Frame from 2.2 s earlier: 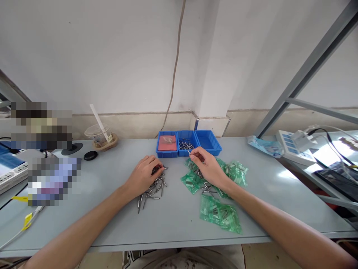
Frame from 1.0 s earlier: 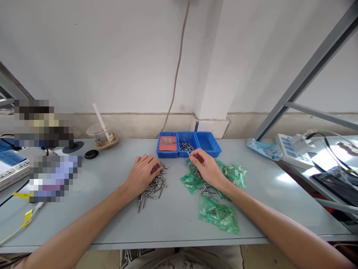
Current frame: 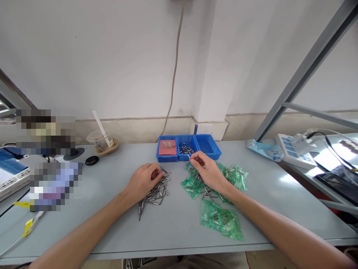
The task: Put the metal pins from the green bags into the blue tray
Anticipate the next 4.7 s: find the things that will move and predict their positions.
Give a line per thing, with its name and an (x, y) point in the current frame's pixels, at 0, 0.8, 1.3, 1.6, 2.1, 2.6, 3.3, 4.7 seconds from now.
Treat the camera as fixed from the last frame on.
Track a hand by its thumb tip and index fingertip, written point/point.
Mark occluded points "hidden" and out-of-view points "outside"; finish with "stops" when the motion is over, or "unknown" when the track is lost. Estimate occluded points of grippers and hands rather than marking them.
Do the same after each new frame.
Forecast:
left hand: (163, 172)/(157, 176) (166, 177)/(157, 185) (166, 177)/(158, 183) stops

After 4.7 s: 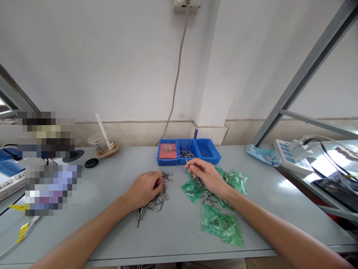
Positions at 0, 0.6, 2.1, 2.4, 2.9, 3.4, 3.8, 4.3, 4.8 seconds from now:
large pile of metal pins: (155, 197) (155, 197) (155, 197) (155, 197) (157, 193) (159, 192) (165, 186) (172, 187) (172, 187)
small pile of metal pins: (208, 197) (208, 197) (208, 197) (208, 197) (208, 197) (208, 197) (208, 197) (206, 191) (203, 190)
left hand: (160, 182)/(157, 185) (159, 182)/(158, 185) (160, 181)/(157, 185) (161, 180)/(157, 184) (167, 199)/(171, 172) (164, 205)/(165, 175) (172, 196)/(175, 173) (179, 196)/(184, 178) (178, 195)/(183, 179)
right hand: (190, 165)/(187, 169) (191, 166)/(188, 169) (198, 155)/(195, 154) (192, 166)/(190, 170) (196, 168)/(201, 175) (193, 200)/(191, 187) (212, 169)/(207, 169) (209, 194)/(207, 187) (211, 179)/(211, 180)

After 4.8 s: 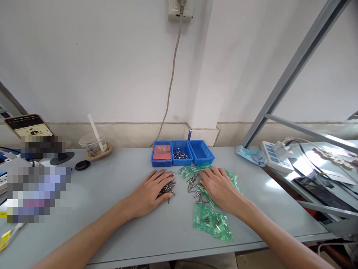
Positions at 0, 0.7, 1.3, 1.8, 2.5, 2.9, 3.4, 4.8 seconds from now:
small pile of metal pins: (195, 189) (194, 188) (191, 188) (187, 187) (183, 188) (181, 188) (176, 188) hidden
left hand: (171, 195)/(177, 179) (171, 195)/(176, 179) (173, 201)/(175, 178) (173, 202)/(175, 177) (173, 199)/(173, 177) (174, 202)/(173, 177) (168, 210)/(172, 177) (173, 202)/(173, 176)
right hand: (203, 179)/(203, 180) (201, 186)/(192, 180) (201, 198)/(196, 182) (203, 197)/(198, 181) (190, 181)/(186, 183) (186, 186)/(186, 186) (182, 194)/(180, 189) (176, 180)/(177, 183)

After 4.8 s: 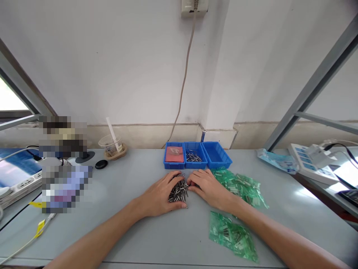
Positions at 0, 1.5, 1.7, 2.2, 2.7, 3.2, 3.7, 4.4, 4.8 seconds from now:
single metal pin: hidden (196, 168) (197, 164) (199, 160) (201, 156) (204, 154) (204, 154) (202, 156) (200, 157)
left hand: (187, 209)/(186, 180) (182, 199)/(185, 180) (183, 201)/(188, 180) (184, 204)/(188, 181) (184, 205)/(190, 184) (190, 219)/(196, 189) (192, 220)/(197, 188) (189, 209)/(192, 194) (187, 203)/(186, 193)
right hand: (190, 185)/(191, 188) (196, 166)/(199, 171) (200, 163)/(198, 169) (201, 161)/(201, 168) (203, 159)/(203, 165) (206, 157)/(205, 163) (204, 156)/(206, 163) (204, 157)/(203, 164) (203, 159)/(202, 166)

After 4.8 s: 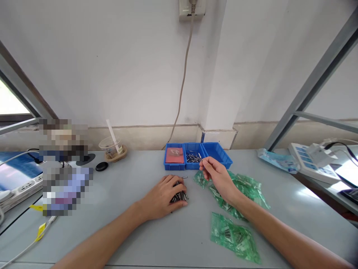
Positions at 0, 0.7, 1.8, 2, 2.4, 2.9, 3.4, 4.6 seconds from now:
large pile of metal pins: (177, 194) (174, 191) (164, 190) (163, 189) (163, 190) (166, 191) stops
left hand: (188, 204)/(187, 194) (188, 201)/(185, 193) (186, 194)/(180, 195) (184, 190)/(178, 193) (181, 187)/(176, 192) (179, 184)/(178, 188) (175, 183)/(180, 183) (183, 209)/(185, 185)

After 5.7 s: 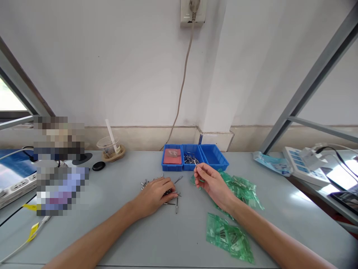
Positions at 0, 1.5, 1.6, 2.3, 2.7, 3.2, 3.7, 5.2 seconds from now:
single metal pin: (196, 164) (192, 167) (192, 167) (191, 168) (197, 162) (194, 171) (189, 173) hidden
left hand: (177, 195)/(173, 194) (172, 185)/(171, 187) (172, 185)/(171, 187) (171, 185)/(172, 187) (173, 186)/(172, 187) (172, 186)/(171, 187) (172, 185)/(168, 187) (176, 203)/(171, 179)
right hand: (199, 167)/(198, 173) (192, 170)/(196, 172) (193, 169)/(194, 172) (193, 172)/(195, 174) (198, 164)/(201, 172) (193, 170)/(197, 173) (191, 175)/(193, 177) (188, 185)/(184, 188)

